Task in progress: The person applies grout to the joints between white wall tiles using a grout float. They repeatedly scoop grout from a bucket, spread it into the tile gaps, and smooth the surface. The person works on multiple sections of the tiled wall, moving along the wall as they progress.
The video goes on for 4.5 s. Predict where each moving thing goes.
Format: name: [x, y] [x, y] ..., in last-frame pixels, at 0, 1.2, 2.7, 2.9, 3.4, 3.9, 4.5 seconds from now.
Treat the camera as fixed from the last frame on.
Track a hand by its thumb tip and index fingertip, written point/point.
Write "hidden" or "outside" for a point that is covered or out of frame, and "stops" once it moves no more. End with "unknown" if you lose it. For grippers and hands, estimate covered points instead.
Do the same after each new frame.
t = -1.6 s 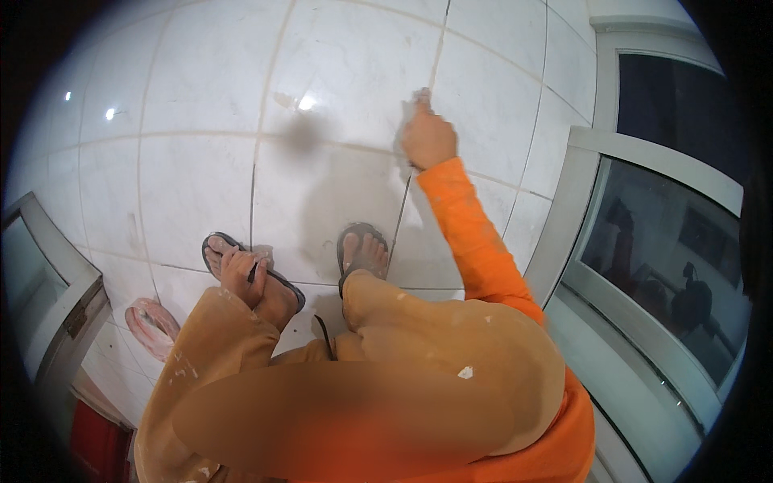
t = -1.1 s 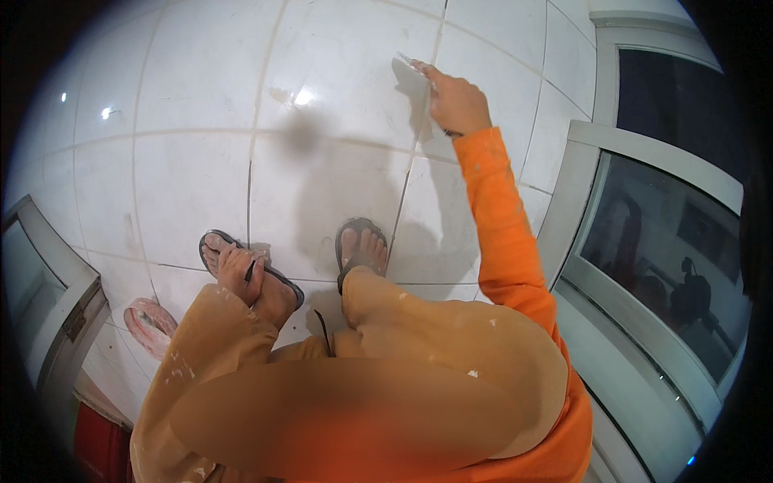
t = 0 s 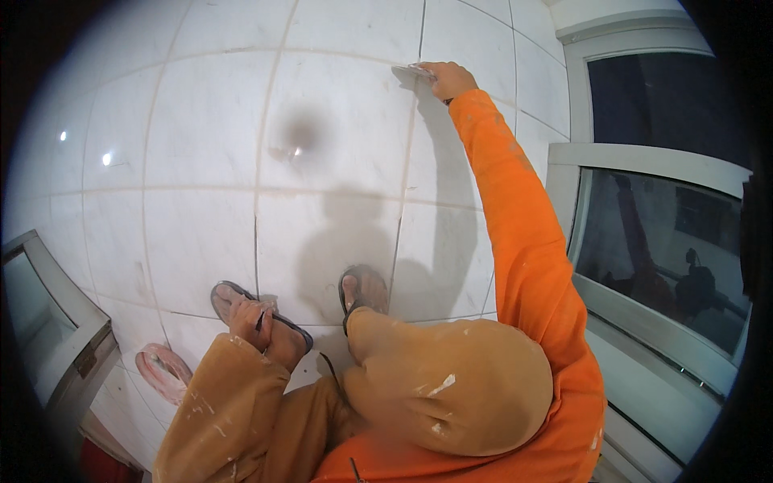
red grout-smeared float: [413, 72] [411, 177] [384, 137] [388, 189] [405, 182] [433, 164] [419, 213]
small grout-covered scraper: [263, 313] [264, 309] [268, 288] stops
left hand: [268, 312]/[268, 308] [268, 311]/[269, 305] [274, 290]/[273, 283] [275, 288]/[273, 280] [272, 292]/[273, 284] stops
right hand: [439, 83]/[416, 66] [433, 194]/[403, 182] [413, 150]/[384, 135] [412, 202]/[386, 189] [424, 186]/[402, 175] [441, 161]/[441, 139] [427, 218]/[436, 201]

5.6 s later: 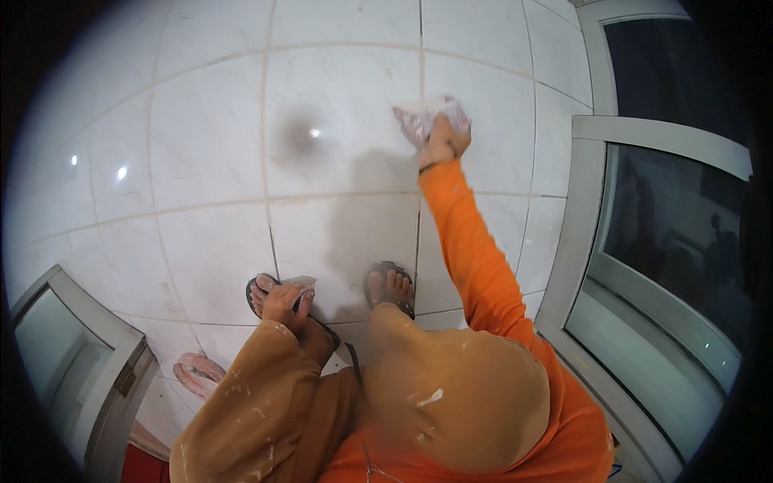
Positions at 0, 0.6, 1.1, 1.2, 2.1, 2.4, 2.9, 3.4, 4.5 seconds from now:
red grout-smeared float: [430, 122] [476, 147] [492, 131] [496, 130] [516, 62] [482, 95] [387, 269] [383, 275] [419, 272]
round pink grout bowl: [199, 376] [199, 376] [199, 376] [199, 376] [199, 376] [199, 376] [199, 376] [199, 376] [182, 329]
metal putty knife: [203, 374] [203, 374] [203, 374] [203, 374] [203, 374] [203, 374] [203, 374] [203, 374] [195, 328]
small grout-covered scraper: [302, 293] [283, 190] outside outside hidden hidden [322, 253] [328, 412] hidden
left hand: [307, 294]/[305, 288] [274, 193]/[278, 185] outside outside [360, 126]/[317, 117] [378, 58]/[330, 50] [332, 254]/[321, 245] [311, 417]/[315, 409] [191, 321]/[194, 314]
right hand: [439, 117]/[452, 105] [493, 156]/[490, 147] [504, 144]/[500, 137] [508, 143]/[505, 137] [524, 73]/[525, 65] [501, 111]/[499, 99] [406, 288]/[405, 275] [405, 281]/[398, 263] [425, 288]/[430, 282]

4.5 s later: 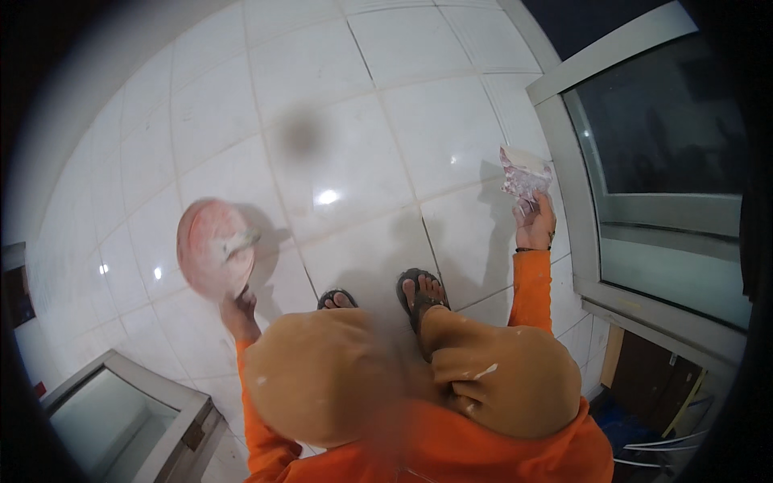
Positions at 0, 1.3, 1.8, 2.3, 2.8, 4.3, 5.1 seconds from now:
red grout-smeared float: [524, 176] [287, 107] [165, 171] [208, 157] [225, 128] [225, 135] [247, 128]
round pink grout bowl: [216, 249] [271, 105] stops
metal putty knife: [238, 244] hidden [289, 97] [280, 87] [280, 101] [261, 113] [249, 87]
left hand: [227, 288]/[232, 282] [260, 131]/[265, 131] [158, 186]/[164, 187] [198, 165]/[199, 164] [227, 132]/[214, 130] [244, 141]/[223, 133] [252, 139]/[231, 132]
right hand: [536, 192]/[537, 188] [301, 110]/[300, 106] [234, 164]/[228, 157] [298, 94]/[284, 89] [309, 107]/[286, 96] [291, 120]/[267, 107] [276, 95]/[256, 82]

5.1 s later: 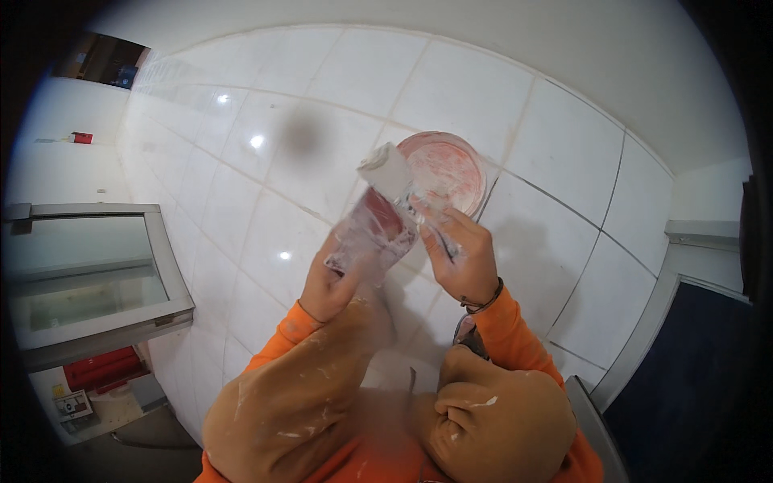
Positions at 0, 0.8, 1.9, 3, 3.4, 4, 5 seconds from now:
red grout-smeared float: [374, 232] [322, 192] [349, 206] [382, 242] [375, 255] [367, 269] [430, 146]
metal putty knife: [407, 199] [416, 226] [427, 213] [463, 209] [432, 247] [427, 291] [481, 205]
left hand: [366, 255]/[359, 216] [318, 216]/[299, 185] [347, 228]/[338, 195] [366, 259]/[377, 244] [355, 244]/[375, 231] [352, 253]/[370, 236] [410, 143]/[414, 147]
right hand: [427, 232]/[418, 203] [431, 261]/[422, 233] [432, 242]/[425, 214] [473, 244]/[472, 217] [455, 269]/[436, 250] [453, 298]/[437, 291] [487, 222]/[487, 203]

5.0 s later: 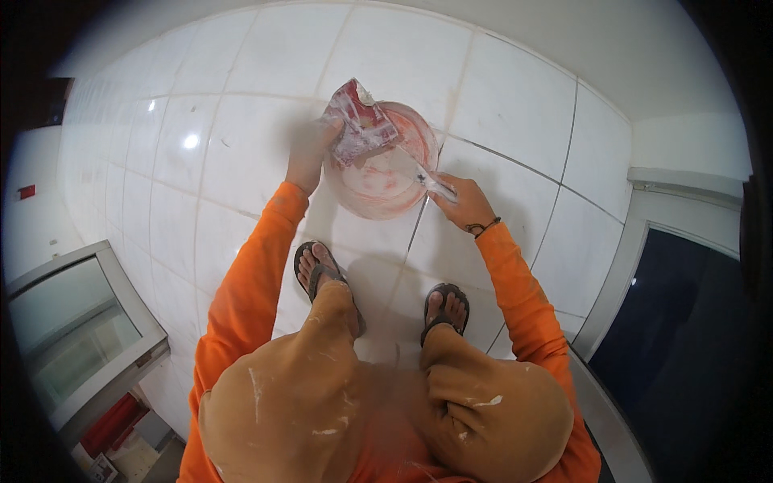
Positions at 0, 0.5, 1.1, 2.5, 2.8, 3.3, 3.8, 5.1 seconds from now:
red grout-smeared float: [359, 123] [358, 125] [354, 147] [403, 134] [397, 124] [393, 130] [381, 143] [331, 193]
round pink grout bowl: [382, 163] [392, 168] [402, 176] [418, 178] [424, 172] [423, 177] [422, 187] [392, 168]
metal putty knife: [425, 176] [398, 192] [371, 189] [435, 207] [417, 218] [381, 234] [372, 246] [395, 198]
left hand: [336, 124]/[342, 126] [341, 131]/[343, 131] [337, 142]/[344, 143] [389, 142]/[383, 134] [386, 136]/[382, 133] [382, 134]/[382, 139] [366, 145]/[367, 152] [315, 187]/[331, 174]
right hand: [434, 193]/[431, 173] [399, 218]/[394, 206] [373, 232]/[371, 223] [438, 220]/[449, 216] [415, 232]/[425, 232] [380, 243]/[374, 250] [378, 233]/[367, 250] [425, 215]/[402, 196]

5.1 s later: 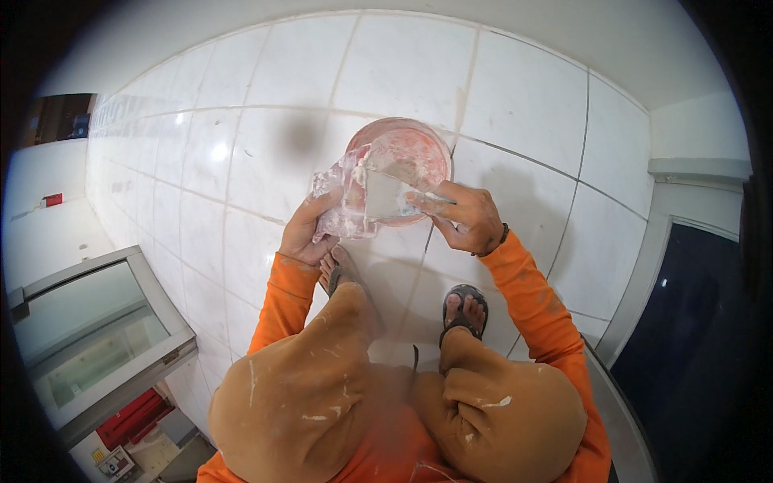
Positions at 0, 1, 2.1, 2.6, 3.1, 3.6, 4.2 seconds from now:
red grout-smeared float: [345, 197] [374, 143] [394, 148] [380, 151] [381, 167] [386, 163] [389, 141]
round pink grout bowl: [400, 170] [393, 192] [414, 194] [424, 195] [427, 199] [429, 198] [418, 188]
metal putty knife: [405, 199] [438, 171] [450, 209] [402, 247] [448, 214] [392, 249] [455, 206]
left hand: [329, 192]/[345, 179] [358, 140]/[363, 140] [383, 162]/[378, 160] [371, 160]/[374, 162] [373, 176]/[373, 173] [375, 171]/[376, 168] [380, 149]/[382, 150]
right hand: [436, 216]/[409, 197] [450, 186]/[444, 168] [457, 231]/[462, 217] [408, 258]/[408, 261] [448, 237]/[457, 228] [396, 256]/[390, 260] [464, 221]/[466, 198]

